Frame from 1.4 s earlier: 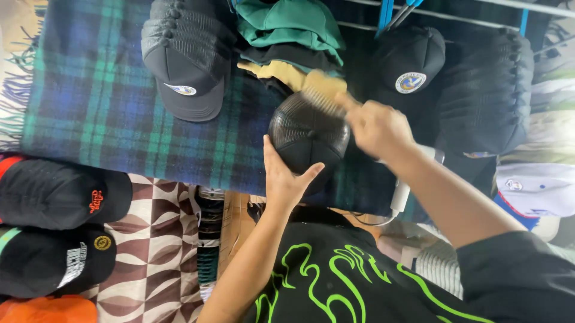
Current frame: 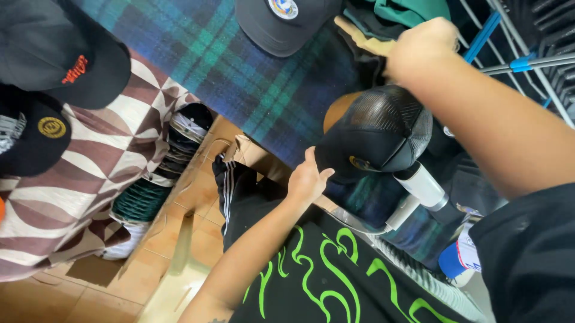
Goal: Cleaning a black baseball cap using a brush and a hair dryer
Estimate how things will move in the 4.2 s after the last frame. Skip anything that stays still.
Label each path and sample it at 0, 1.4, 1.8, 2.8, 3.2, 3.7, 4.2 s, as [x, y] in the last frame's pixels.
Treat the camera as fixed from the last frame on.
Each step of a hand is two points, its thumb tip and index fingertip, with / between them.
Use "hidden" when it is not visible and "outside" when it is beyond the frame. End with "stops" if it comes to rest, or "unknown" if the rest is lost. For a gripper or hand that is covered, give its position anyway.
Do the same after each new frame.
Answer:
wooden brush: hidden [409, 161] [417, 179] [437, 121] [420, 136] [425, 143] [448, 126]
black mesh baseball cap: [377, 135] [421, 141] [422, 148] [424, 145] [421, 145] [420, 146] [410, 147]
left hand: [332, 170]/[313, 149] [414, 126]/[421, 100] [428, 129]/[439, 108] [428, 127]/[440, 106] [424, 127]/[437, 105] [422, 130]/[434, 107] [409, 129]/[413, 106]
right hand: [396, 76]/[397, 81] [393, 182]/[408, 168] [408, 201]/[419, 185] [429, 146]/[433, 128] [412, 158]/[419, 142] [413, 168]/[422, 150] [453, 146]/[447, 140]

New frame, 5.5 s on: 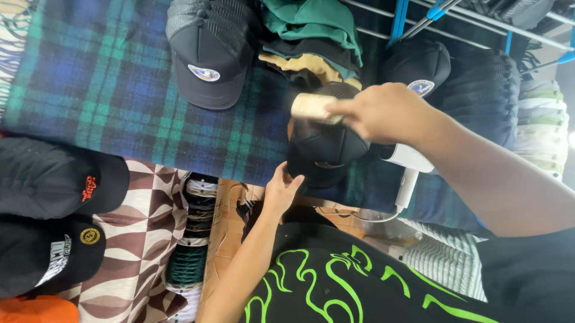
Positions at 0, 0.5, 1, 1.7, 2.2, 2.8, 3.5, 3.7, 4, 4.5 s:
wooden brush: [322, 109] [299, 90] [367, 175] [348, 182] [380, 188] [329, 189] [368, 210] [335, 204] [369, 148] [357, 204]
left hand: [302, 178]/[286, 164] [300, 179]/[287, 170] [302, 179]/[292, 174] [300, 179]/[294, 171] [286, 154]/[286, 158] [275, 148]/[287, 159] [283, 156]/[288, 169] [287, 163]/[287, 165] [295, 169]/[294, 165] [293, 169]/[293, 166]
right hand: [350, 122]/[333, 118] [325, 86]/[316, 89] [360, 197]/[370, 181] [334, 205]/[344, 194] [360, 209]/[377, 196] [340, 208]/[332, 198] [362, 232]/[367, 217] [337, 231]/[349, 212] [358, 166]/[368, 157] [350, 225]/[362, 208]

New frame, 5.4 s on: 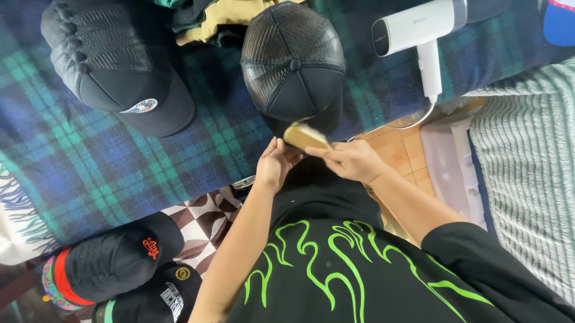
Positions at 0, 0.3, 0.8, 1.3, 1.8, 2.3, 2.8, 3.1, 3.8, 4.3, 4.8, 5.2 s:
wooden brush: [311, 141] [270, 133] [403, 134] [315, 135] [315, 50] [274, 172] [276, 165] [288, 171] [319, 186] [372, 139] [398, 84] [342, 51]
black mesh baseball cap: [294, 72] [296, 73] [299, 81] [299, 78] [301, 77] [291, 84] [290, 80] [298, 83] [297, 78] [300, 83] [297, 83] [302, 92]
left hand: [281, 140]/[287, 132] [286, 142]/[290, 135] [286, 143]/[289, 136] [286, 140]/[288, 132] [287, 139]/[288, 137] [285, 146]/[293, 147] [297, 146]/[295, 141] [298, 143]/[295, 138] [300, 140]/[297, 136] [298, 141]/[297, 137] [298, 141]/[297, 137] [300, 146]/[298, 143]
right hand: [325, 152]/[319, 155] [291, 155]/[289, 150] [406, 160]/[414, 130] [345, 132]/[324, 131] [357, 76]/[343, 44] [330, 148]/[297, 141] [309, 135]/[302, 131] [341, 146]/[343, 138] [336, 154]/[333, 153] [400, 102]/[373, 116] [403, 89]/[395, 80] [357, 54]/[348, 40]

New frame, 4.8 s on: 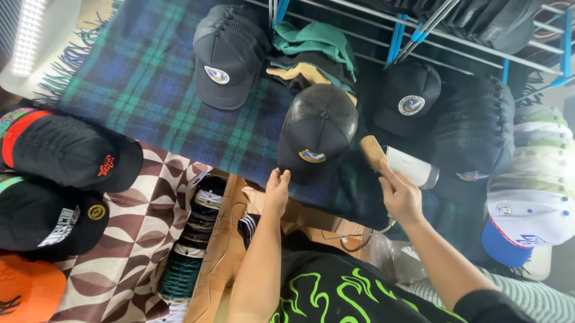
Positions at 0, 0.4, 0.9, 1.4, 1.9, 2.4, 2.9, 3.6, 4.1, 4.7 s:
wooden brush: [377, 159] [359, 104] [368, 126] [380, 164] [376, 200] [268, 179] [242, 131] [249, 100] [242, 121] [242, 121]
white hair dryer: [410, 170] [410, 170] [410, 170] [410, 170] [410, 170] [409, 172] [401, 175] [399, 133] [384, 163] [381, 73]
black mesh baseball cap: [317, 132] [317, 133] [319, 134] [320, 129] [319, 133] [319, 133] [319, 133] [319, 133] [318, 126] [323, 122]
left hand: [287, 171]/[288, 170] [287, 171]/[287, 169] [288, 173]/[289, 171] [287, 171]/[287, 170] [317, 197]/[317, 198] [289, 174]/[290, 177] [251, 140]/[241, 128] [265, 115]/[254, 89] [324, 115]/[329, 98] [319, 108]/[323, 92]
right hand: [378, 180]/[376, 171] [365, 130]/[365, 118] [368, 151]/[372, 131] [378, 181]/[382, 167] [379, 212]/[371, 205] [397, 189]/[418, 182] [379, 194]/[393, 189] [377, 165]/[408, 146] [363, 189]/[390, 176] [391, 110]/[399, 77]

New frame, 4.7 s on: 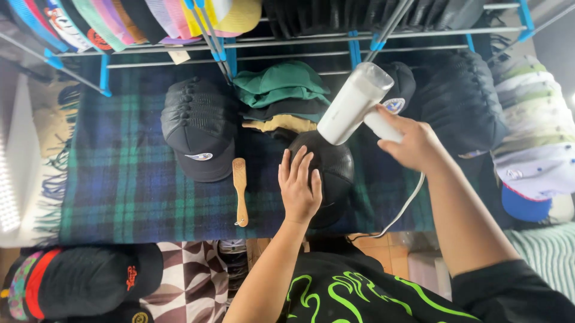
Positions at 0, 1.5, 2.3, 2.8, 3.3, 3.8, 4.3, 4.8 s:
white hair dryer: [358, 108] [282, 124] [263, 129] [276, 156] [228, 171] [227, 175] [328, 143] [388, 161]
black mesh baseball cap: [322, 175] [323, 174] [315, 174] [312, 181] [316, 193] [313, 186] [313, 186] [310, 176]
left hand: [315, 172]/[312, 155] [320, 182]/[283, 175] [314, 185]/[279, 177] [304, 198]/[278, 183] [302, 218]/[293, 208] [287, 222]/[284, 219] [281, 201]/[281, 197] [320, 151]/[313, 135]
right hand: [383, 145]/[379, 112] [327, 128]/[293, 115] [311, 122]/[271, 115] [336, 156]/[292, 146] [264, 169]/[247, 166] [274, 175]/[246, 169] [364, 188]/[354, 148] [392, 206]/[411, 176]

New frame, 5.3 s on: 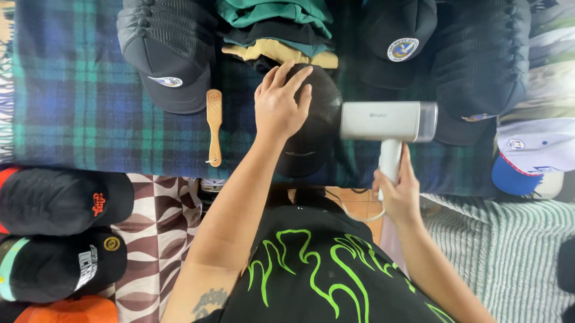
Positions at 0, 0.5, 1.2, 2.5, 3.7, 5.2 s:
white hair dryer: [389, 127] [392, 96] [393, 119] [309, 191] [339, 112] [255, 143]
black mesh baseball cap: [304, 118] [317, 123] [322, 122] [312, 124] [302, 136] [315, 127]
left hand: [308, 88]/[310, 69] [308, 86]/[309, 68] [306, 85]/[311, 68] [305, 91]/[307, 68] [287, 86]/[301, 69] [295, 71]/[304, 67]
right hand: [378, 170]/[402, 140] [386, 139]/[398, 110] [376, 162]/[383, 142] [271, 196]/[280, 194] [318, 166]/[342, 143] [250, 189]/[268, 163]

